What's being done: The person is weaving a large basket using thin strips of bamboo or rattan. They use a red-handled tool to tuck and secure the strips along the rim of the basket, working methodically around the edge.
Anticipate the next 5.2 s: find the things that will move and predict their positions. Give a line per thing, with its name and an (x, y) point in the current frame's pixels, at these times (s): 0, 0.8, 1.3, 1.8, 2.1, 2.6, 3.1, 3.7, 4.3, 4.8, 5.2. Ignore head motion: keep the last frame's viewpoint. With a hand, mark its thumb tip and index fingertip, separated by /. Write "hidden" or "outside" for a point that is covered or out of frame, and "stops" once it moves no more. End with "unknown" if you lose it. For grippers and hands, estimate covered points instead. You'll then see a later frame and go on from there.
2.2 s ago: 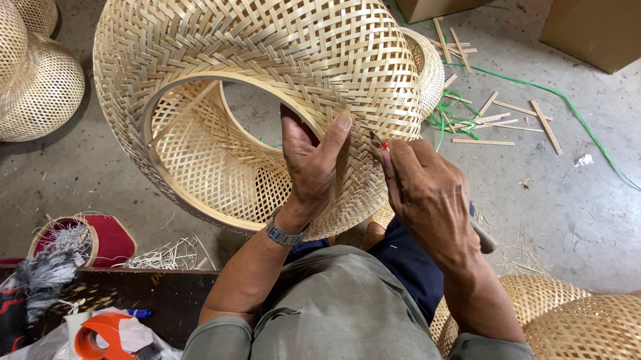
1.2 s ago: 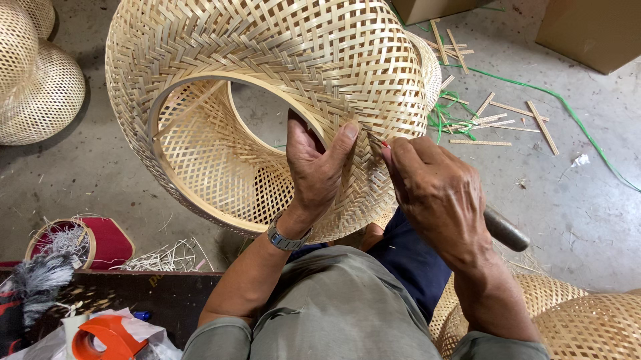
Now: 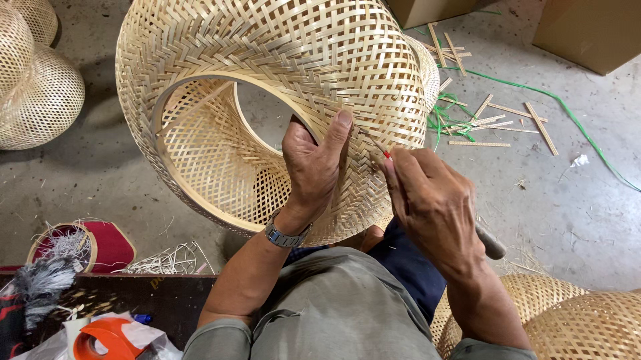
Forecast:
knife with red-wrapped blade and long handle: (387, 154) (385, 147) (382, 145) (396, 161) (384, 160) (381, 160) (411, 168) (400, 163) (395, 171) (384, 166) (375, 172)
left hand: (344, 117)/(343, 107) (351, 127)/(349, 118) (352, 131)/(347, 121) (353, 134)/(346, 122) (354, 135)/(345, 122) (357, 144)/(339, 126) (362, 146)/(345, 129) (362, 147)/(340, 126) (360, 144)/(342, 143) (358, 137)/(343, 121) (355, 140)/(341, 120)
right hand: (382, 165)/(392, 156) (383, 158)/(402, 164) (379, 154)/(395, 159) (389, 173)/(404, 154) (383, 178)/(394, 143) (379, 182)/(390, 146) (378, 168)/(375, 139) (373, 163)/(376, 142) (367, 158)/(371, 144) (389, 157)/(383, 135) (388, 157)/(384, 138)

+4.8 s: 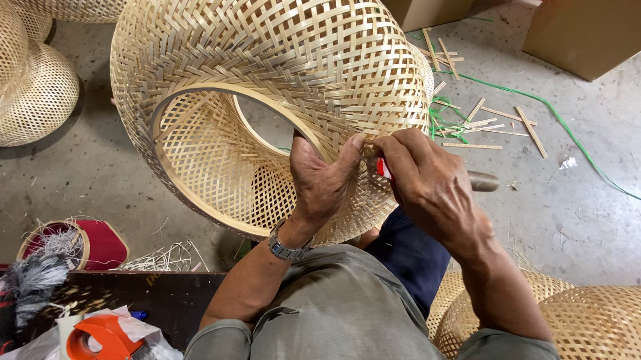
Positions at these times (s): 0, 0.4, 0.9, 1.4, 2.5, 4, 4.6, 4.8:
large woven bamboo basket: (269, 108) (269, 109) (269, 108) (263, 107) (268, 108) (293, 90) (267, 95) (273, 95)
knife with red-wrapped blade and long handle: (384, 168) (374, 174) (377, 175) (412, 179) (395, 177) (438, 172) (430, 175) (406, 172)
left hand: (358, 139)/(343, 123) (355, 142)/(341, 122) (354, 140)/(345, 127) (348, 137)/(338, 121) (355, 137)/(344, 117) (353, 116)/(349, 94) (357, 118)/(340, 94) (364, 130)/(340, 93)
right hand: (388, 159)/(383, 137) (387, 159)/(383, 141) (385, 167)/(380, 141) (384, 162)/(394, 139) (387, 157)/(392, 138) (418, 158)/(434, 132) (430, 178)/(432, 145) (405, 179)/(403, 158)

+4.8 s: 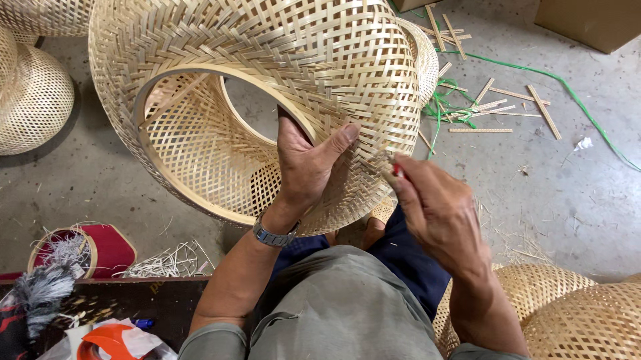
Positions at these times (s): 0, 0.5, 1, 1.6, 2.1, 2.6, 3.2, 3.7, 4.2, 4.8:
large woven bamboo basket: (254, 97) (256, 99) (253, 101) (249, 102) (252, 102) (249, 101) (236, 101) stops
knife with red-wrapped blade and long handle: (397, 170) (382, 164) (409, 184) (363, 172) (363, 177) (371, 190) (392, 161) (365, 145) (366, 141) (369, 138)
left hand: (350, 128)/(324, 91) (350, 146)/(329, 109) (348, 151)/(316, 104) (353, 149)/(319, 108) (339, 145)/(324, 126) (331, 132)/(323, 125) (332, 121)/(318, 108) (334, 121)/(321, 107) (336, 123)/(323, 110) (341, 124)/(329, 110)
right hand: (395, 178)/(393, 156) (379, 173)/(384, 161) (375, 169)/(381, 155) (381, 164)/(373, 149) (375, 169)/(367, 145) (367, 191)/(356, 149) (386, 168)/(397, 128) (363, 160)/(378, 106) (367, 153)/(382, 98) (368, 148)/(388, 90)

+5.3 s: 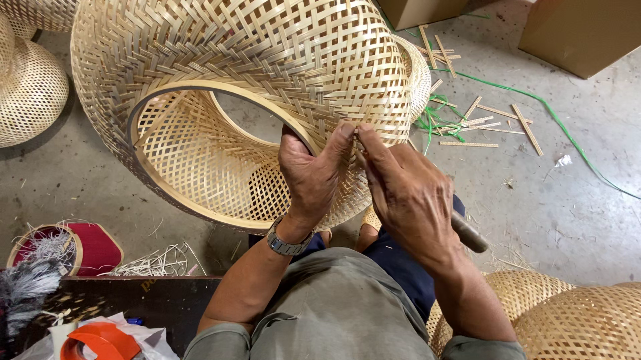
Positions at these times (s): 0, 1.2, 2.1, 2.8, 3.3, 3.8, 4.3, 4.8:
knife with red-wrapped blade and long handle: (386, 162) (397, 156) (405, 150) (377, 150) (376, 148) (404, 151) (401, 166) (396, 165)
left hand: (345, 133)/(338, 132) (327, 131)/(327, 140) (335, 137)/(329, 123) (348, 142)/(338, 130) (346, 140)/(336, 129) (341, 135)/(333, 125) (342, 135)/(329, 122) (337, 135)/(327, 122)
right hand: (364, 167)/(366, 126) (368, 153)/(373, 139) (397, 161)/(409, 121) (375, 162)/(393, 167) (375, 158)/(388, 166) (392, 156)/(397, 140) (362, 167)/(366, 138) (358, 167)/(369, 134)

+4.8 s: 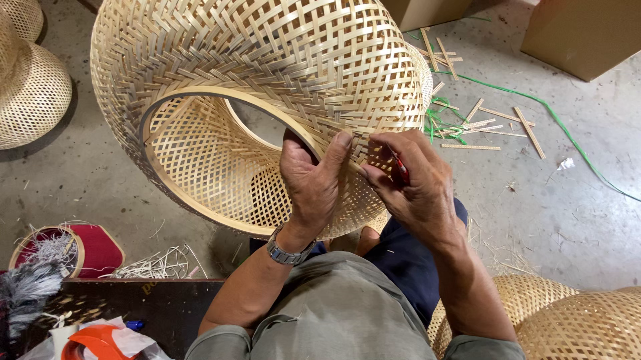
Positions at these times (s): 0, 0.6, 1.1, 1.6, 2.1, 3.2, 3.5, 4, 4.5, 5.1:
large woven bamboo basket: (257, 107) (258, 107) (264, 101) (275, 101) (260, 106) (259, 108) (262, 107) stops
knife with red-wrapped blade and long handle: (401, 169) (400, 174) (414, 180) (384, 178) (388, 155) (377, 150) (384, 155) (406, 168) (398, 175) (412, 157)
right hand: (362, 170)/(374, 137) (363, 173)/(374, 143) (372, 177)/(387, 138) (370, 184)/(379, 136) (387, 163)/(396, 158) (374, 156)/(392, 163) (378, 162)/(390, 160) (371, 162)/(378, 138) (366, 162)/(373, 140) (406, 166)/(414, 130)

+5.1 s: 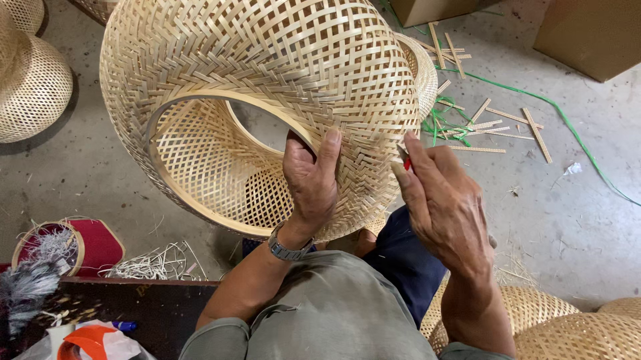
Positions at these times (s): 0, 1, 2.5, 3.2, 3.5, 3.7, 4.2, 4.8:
knife with red-wrapped blade and long handle: (407, 162) (373, 150) (376, 156) (374, 150) (375, 156) (371, 155) stops
left hand: (332, 136)/(329, 130) (344, 143)/(340, 132) (344, 141)/(338, 131) (340, 145)/(336, 154) (341, 145)/(337, 145) (342, 148)/(337, 139) (343, 148)/(338, 141) (333, 142)/(328, 147)
right hand: (401, 170)/(409, 135) (373, 161)/(386, 159) (371, 167)/(383, 148) (373, 159)/(383, 146) (373, 166)/(383, 154) (370, 167)/(382, 157) (371, 167)/(382, 157) (366, 165)/(378, 152)

